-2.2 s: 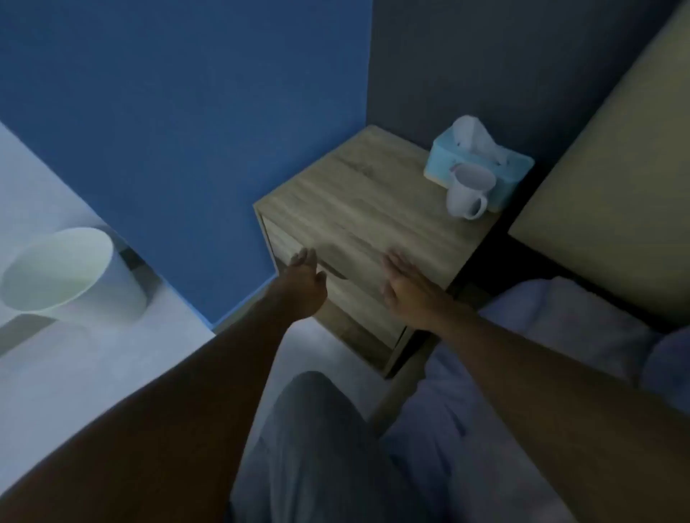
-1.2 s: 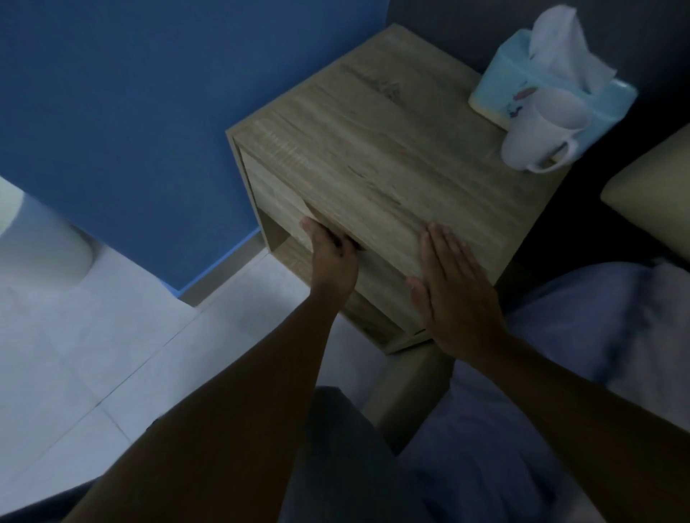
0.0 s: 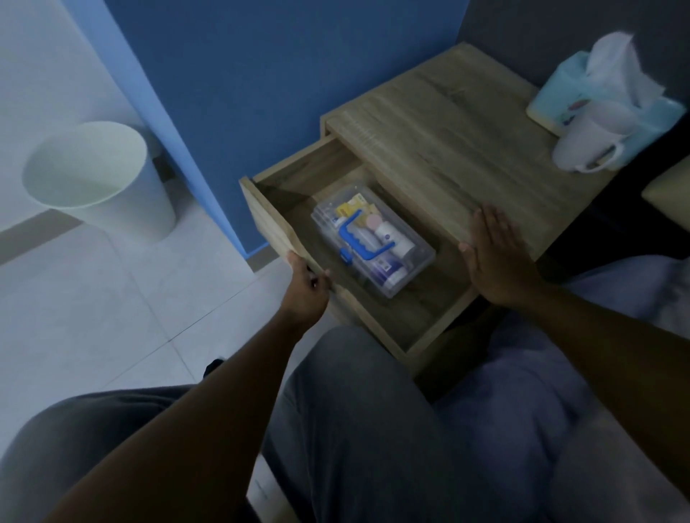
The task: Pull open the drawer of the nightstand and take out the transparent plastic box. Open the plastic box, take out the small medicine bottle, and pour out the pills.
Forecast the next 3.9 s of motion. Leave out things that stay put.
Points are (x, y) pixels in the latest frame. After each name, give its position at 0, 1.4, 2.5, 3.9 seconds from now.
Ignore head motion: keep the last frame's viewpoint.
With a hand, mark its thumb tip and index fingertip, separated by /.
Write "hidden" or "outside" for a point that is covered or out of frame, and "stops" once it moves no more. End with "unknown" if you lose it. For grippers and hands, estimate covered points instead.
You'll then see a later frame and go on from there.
wooden nightstand drawer: (350, 257) (374, 262) stops
transparent plastic box with blue handle: (372, 240) (369, 237) (391, 92) (394, 87)
small pink jar lid: (373, 221) (373, 221) (394, 66) (403, 67)
left hand: (331, 271)/(301, 244) (346, 208)/(335, 185) (341, 30)/(331, 15) (358, 96)/(350, 106)
right hand: (465, 243)/(482, 211) (367, 286)/(420, 232) (395, 158)/(469, 69) (410, 124)/(449, 70)

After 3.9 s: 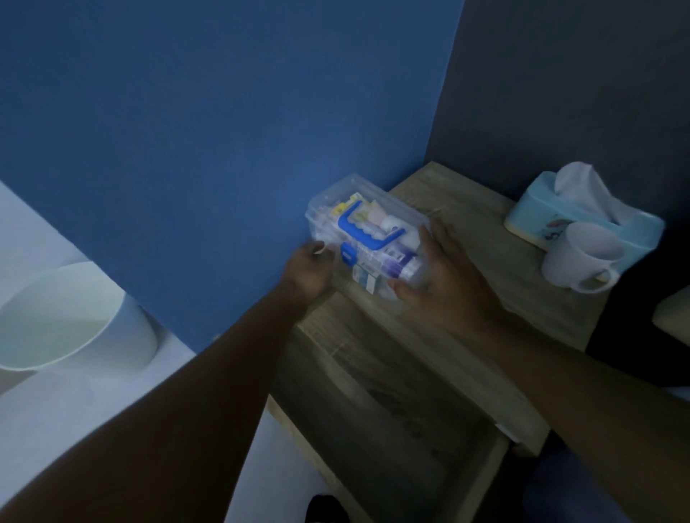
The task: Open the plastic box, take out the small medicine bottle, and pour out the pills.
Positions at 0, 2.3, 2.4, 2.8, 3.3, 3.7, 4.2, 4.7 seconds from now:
small clear pill jar: hidden hidden hidden hidden hidden hidden (435, 227) (503, 229)
small pink jar lid: (375, 213) (380, 218) (380, 218) (380, 218) (376, 216) (375, 211) (445, 215) (520, 212)

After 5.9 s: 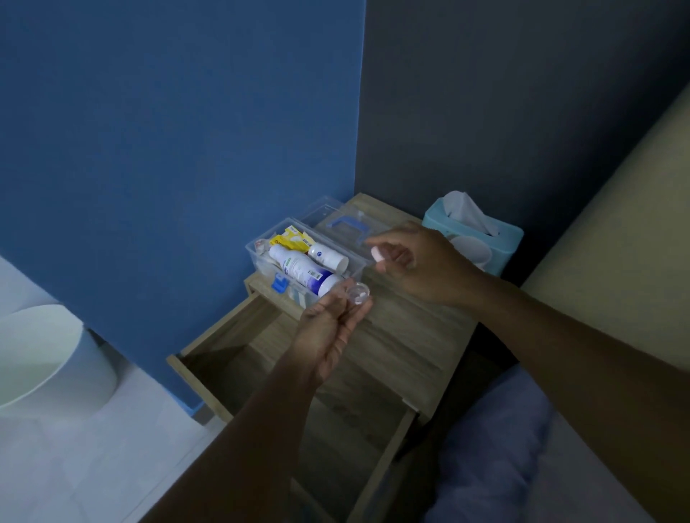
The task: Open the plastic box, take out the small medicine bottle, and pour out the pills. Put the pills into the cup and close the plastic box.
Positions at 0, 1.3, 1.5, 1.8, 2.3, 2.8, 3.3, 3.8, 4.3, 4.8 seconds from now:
small clear pill jar: (359, 292) (400, 312) stops
small pink jar lid: (377, 254) (428, 330) stops
white mug: (469, 253) (469, 253) (469, 253) (469, 253) (469, 253) (462, 261) (462, 261) (438, 270) (434, 281) (432, 283)
left hand: (346, 293)/(359, 281) (403, 314)/(397, 297) (404, 315)/(396, 296) (380, 328)/(374, 305) (375, 335)/(368, 312) (375, 334)/(369, 310) (374, 335)/(368, 310) (374, 334)/(369, 310) (375, 333)/(370, 308) (342, 343)/(347, 326)
right hand: (378, 261)/(365, 238) (423, 337)/(433, 321) (422, 339)/(435, 319) (421, 343)/(434, 319) (450, 278)/(462, 259) (448, 255)/(477, 239) (444, 260)/(483, 242) (422, 277)/(452, 248) (420, 290)/(456, 256) (415, 270)/(440, 232)

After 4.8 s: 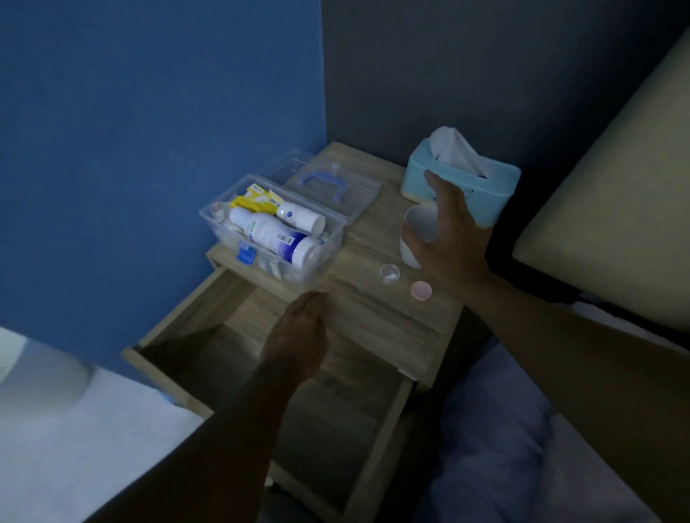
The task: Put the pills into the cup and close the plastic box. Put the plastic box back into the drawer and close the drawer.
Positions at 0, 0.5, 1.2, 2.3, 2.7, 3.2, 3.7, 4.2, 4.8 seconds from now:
transparent plastic box with blue handle: (274, 230) (271, 229) (269, 230) (268, 220) (267, 220) (266, 220) (261, 222) (276, 224) (255, 264)
left hand: (325, 315)/(330, 295) (246, 268)/(229, 224) (256, 270)/(237, 229) (243, 244)/(234, 239) (240, 241)/(241, 236) unknown
right hand: (404, 223)/(431, 175) (333, 214)/(368, 188) (337, 186)/(352, 163) (284, 248)/(284, 227) (286, 248)/(284, 227) (284, 249)/(282, 229) (291, 228)/(307, 202) (293, 222)/(317, 220) (296, 265)/(316, 259)

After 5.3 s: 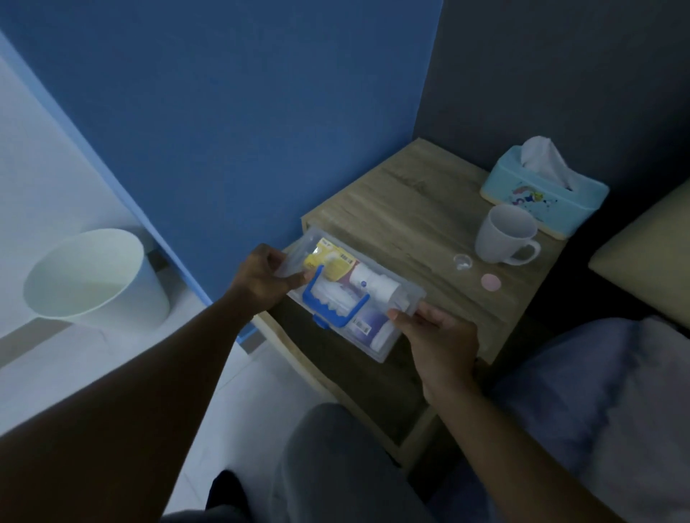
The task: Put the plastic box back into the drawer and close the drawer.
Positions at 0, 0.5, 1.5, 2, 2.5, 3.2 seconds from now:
wooden nightstand drawer: (356, 356) (356, 356) (356, 356) (356, 356) (344, 337) (362, 310)
transparent plastic box with blue handle: (349, 294) (352, 314) (355, 318) (349, 320) stops
left hand: (313, 271)/(286, 260) (322, 287)/(310, 272) (320, 295)/(309, 269) (307, 322)/(304, 302) (310, 352)/(283, 328) (360, 300)/(328, 281)
right hand: (389, 315)/(402, 302) (382, 339)/(388, 334) (394, 340)/(396, 336) (450, 337)/(451, 308) (465, 361)/(461, 315) (453, 341)/(462, 314)

